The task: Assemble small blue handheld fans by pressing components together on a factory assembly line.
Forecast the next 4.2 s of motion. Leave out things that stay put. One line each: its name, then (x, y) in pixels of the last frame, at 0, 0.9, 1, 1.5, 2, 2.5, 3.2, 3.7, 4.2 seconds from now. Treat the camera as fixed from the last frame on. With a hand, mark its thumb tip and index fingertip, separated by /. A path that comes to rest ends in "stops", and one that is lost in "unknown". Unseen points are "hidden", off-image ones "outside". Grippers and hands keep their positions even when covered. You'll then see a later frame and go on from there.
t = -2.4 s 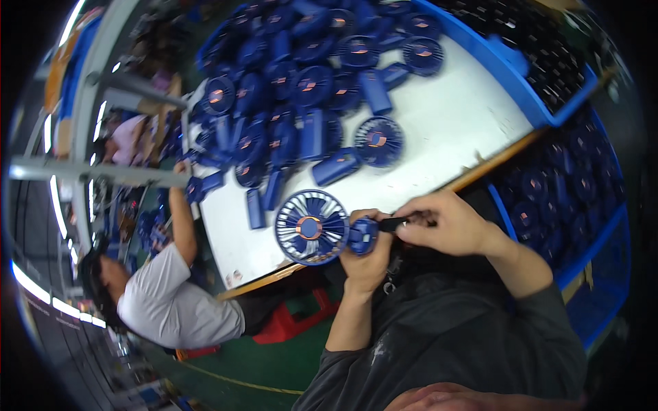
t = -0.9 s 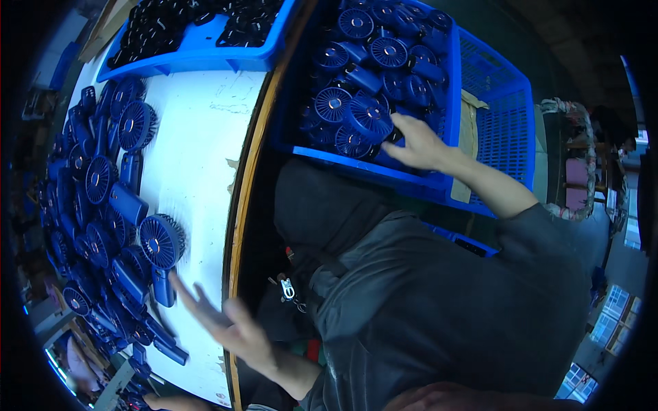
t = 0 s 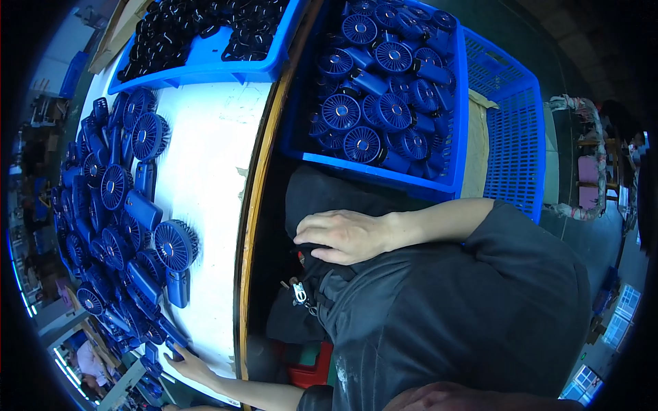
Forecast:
blue handheld fan: (164, 341) (236, 311) (237, 308) (201, 339) (206, 322) (204, 316) (223, 288) (227, 269) (315, 122)
left hand: (171, 345)/(163, 353) (217, 328)/(224, 291) (209, 310)/(229, 273) (273, 331)/(252, 320) (264, 321)/(242, 304) (263, 306)/(242, 291) (278, 302)/(266, 271) (232, 302)/(238, 263) (349, 223)/(277, 185)
right hand: (317, 256)/(301, 241) (293, 318)/(285, 299) (295, 322)/(282, 305) (205, 38)/(201, 40) (233, 54)/(237, 53) (182, 27)/(180, 31) (279, 287)/(257, 283) (272, 293)/(241, 282) (342, 161)/(344, 139)

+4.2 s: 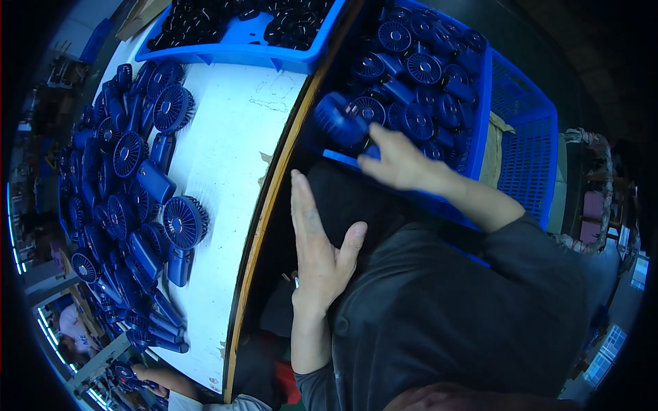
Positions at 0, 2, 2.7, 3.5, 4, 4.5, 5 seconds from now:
blue handheld fan: (342, 120) (375, 108) (375, 108) (375, 108) hidden hidden hidden
blue crate of fans: (411, 95) (411, 95) (407, 97) (400, 90) (389, 89) (390, 107) (381, 96)
left hand: (366, 224)/(298, 177) (252, 309)/(236, 292) (278, 288)/(263, 268) (334, 204)/(327, 185) (311, 247)/(304, 223) (205, 299)/(182, 288) (191, 275)/(165, 264)
right hand: (362, 162)/(366, 141) (419, 130)/(425, 108) (480, 118)/(487, 113) (458, 129)/(467, 132) (445, 117)/(459, 122) (437, 106)/(449, 106) (433, 107)/(449, 102)

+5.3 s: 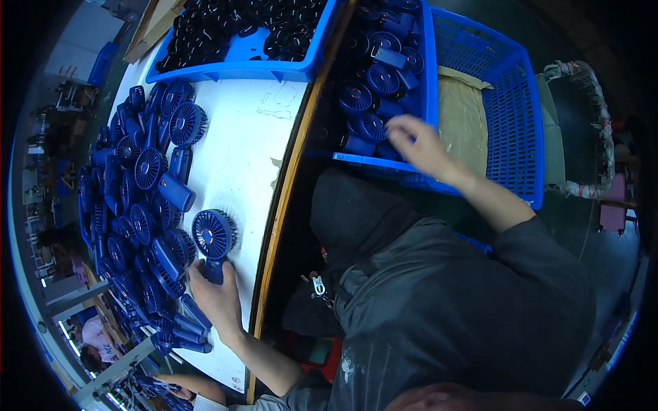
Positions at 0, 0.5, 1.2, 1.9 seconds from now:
blue handheld fan: (214, 242) (276, 241) (234, 252) (230, 266)
left hand: (222, 266)/(200, 262) (264, 267)/(242, 248) (285, 268)/(262, 243) (274, 237)/(250, 232)
right hand: (394, 137)/(390, 127) (305, 277)/(296, 248) (261, 40)/(248, 42) (267, 215)/(251, 219)

